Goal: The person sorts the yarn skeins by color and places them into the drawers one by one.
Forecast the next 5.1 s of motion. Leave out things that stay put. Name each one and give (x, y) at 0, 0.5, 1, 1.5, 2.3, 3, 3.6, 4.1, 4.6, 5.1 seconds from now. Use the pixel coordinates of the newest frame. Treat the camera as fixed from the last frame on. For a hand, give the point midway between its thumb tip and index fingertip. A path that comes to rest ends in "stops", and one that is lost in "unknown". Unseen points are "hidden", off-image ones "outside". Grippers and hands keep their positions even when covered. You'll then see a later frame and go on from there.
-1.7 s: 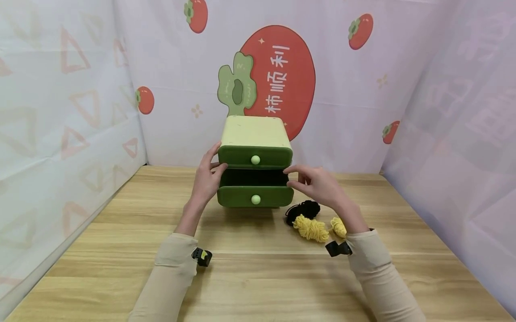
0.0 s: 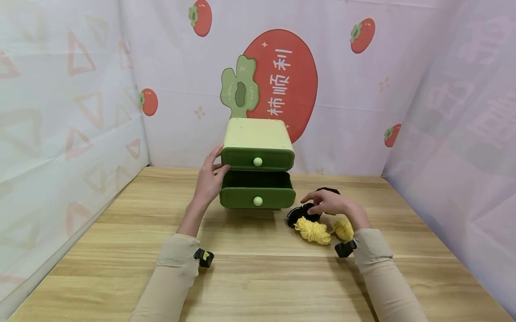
thick black yarn skein: (304, 214) (305, 214) (306, 205) (309, 191) (296, 179) (260, 178) (244, 181) hidden hidden hidden
right hand: (306, 208) (309, 213) (309, 205) (312, 192) (288, 177) (257, 177) (247, 181) (251, 180) (266, 178) (287, 173)

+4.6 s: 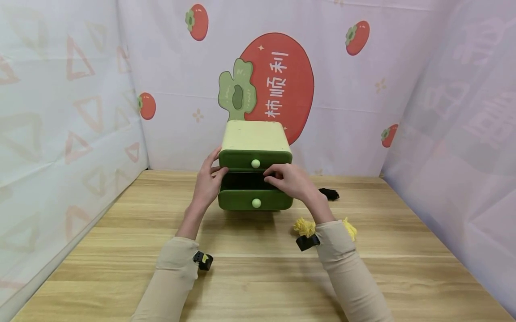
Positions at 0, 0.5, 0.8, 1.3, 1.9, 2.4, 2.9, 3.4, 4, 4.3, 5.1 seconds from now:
slim black yarn skein: (327, 194) (327, 194) (327, 194) (327, 194) (327, 194) (320, 194) (319, 189) (307, 180) (294, 175) (288, 175) (270, 180)
right hand: (264, 180) (285, 174) (294, 172) (301, 176) (313, 187) (322, 196) (321, 193) (308, 184) (298, 178) (292, 177) (272, 180)

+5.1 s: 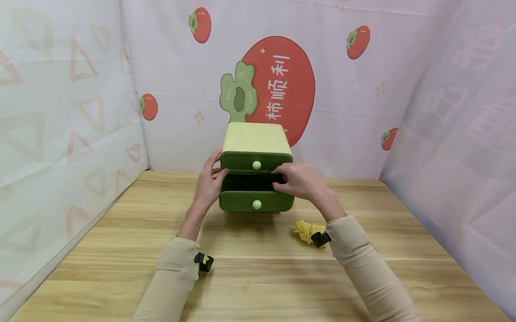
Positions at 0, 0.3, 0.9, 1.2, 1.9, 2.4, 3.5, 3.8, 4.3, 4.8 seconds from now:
green middle drawer: (256, 196) (256, 196) (256, 196) (256, 196) (256, 196) (256, 196) (255, 185) stops
right hand: (273, 181) (269, 182) (267, 184) (268, 184) (258, 195) (252, 209) (252, 191) (252, 188) (251, 193) (251, 206)

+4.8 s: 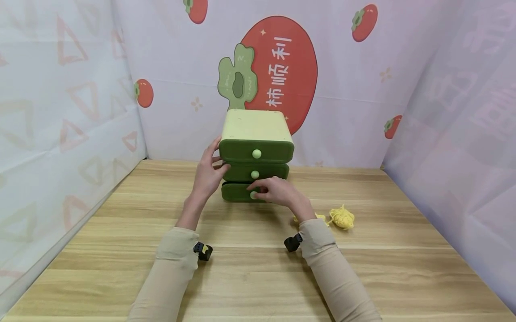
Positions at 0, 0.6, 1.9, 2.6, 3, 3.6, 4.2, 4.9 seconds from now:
right hand: (251, 195) (252, 197) (251, 212) (277, 200) (289, 200) (300, 206) (302, 216) (303, 219)

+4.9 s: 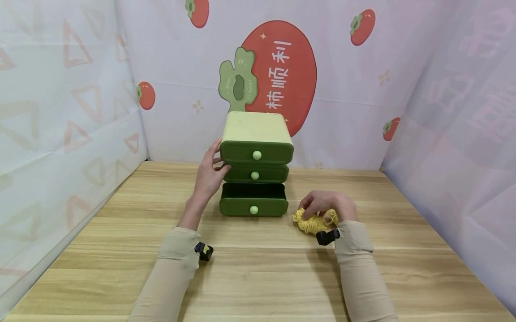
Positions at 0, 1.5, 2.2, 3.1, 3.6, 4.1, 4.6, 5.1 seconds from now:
oblong yellow yarn skein: (310, 223) (282, 187) (257, 187) (238, 195) stops
right hand: (303, 220) (277, 185) (253, 186) (247, 192) (254, 191) (268, 187) (280, 187) (296, 187)

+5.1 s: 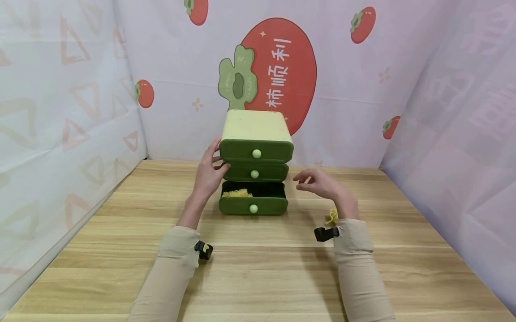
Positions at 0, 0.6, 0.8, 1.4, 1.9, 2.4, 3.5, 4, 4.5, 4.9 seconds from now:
round yellow yarn skein: (334, 216) (334, 216) (334, 216) (343, 216) (340, 213) (335, 208) (315, 189) (307, 188) (297, 186) (287, 186)
right hand: (296, 186) (319, 194) (323, 198) (335, 215) (333, 212) (328, 207) (307, 190) (300, 187) (294, 184) (284, 185)

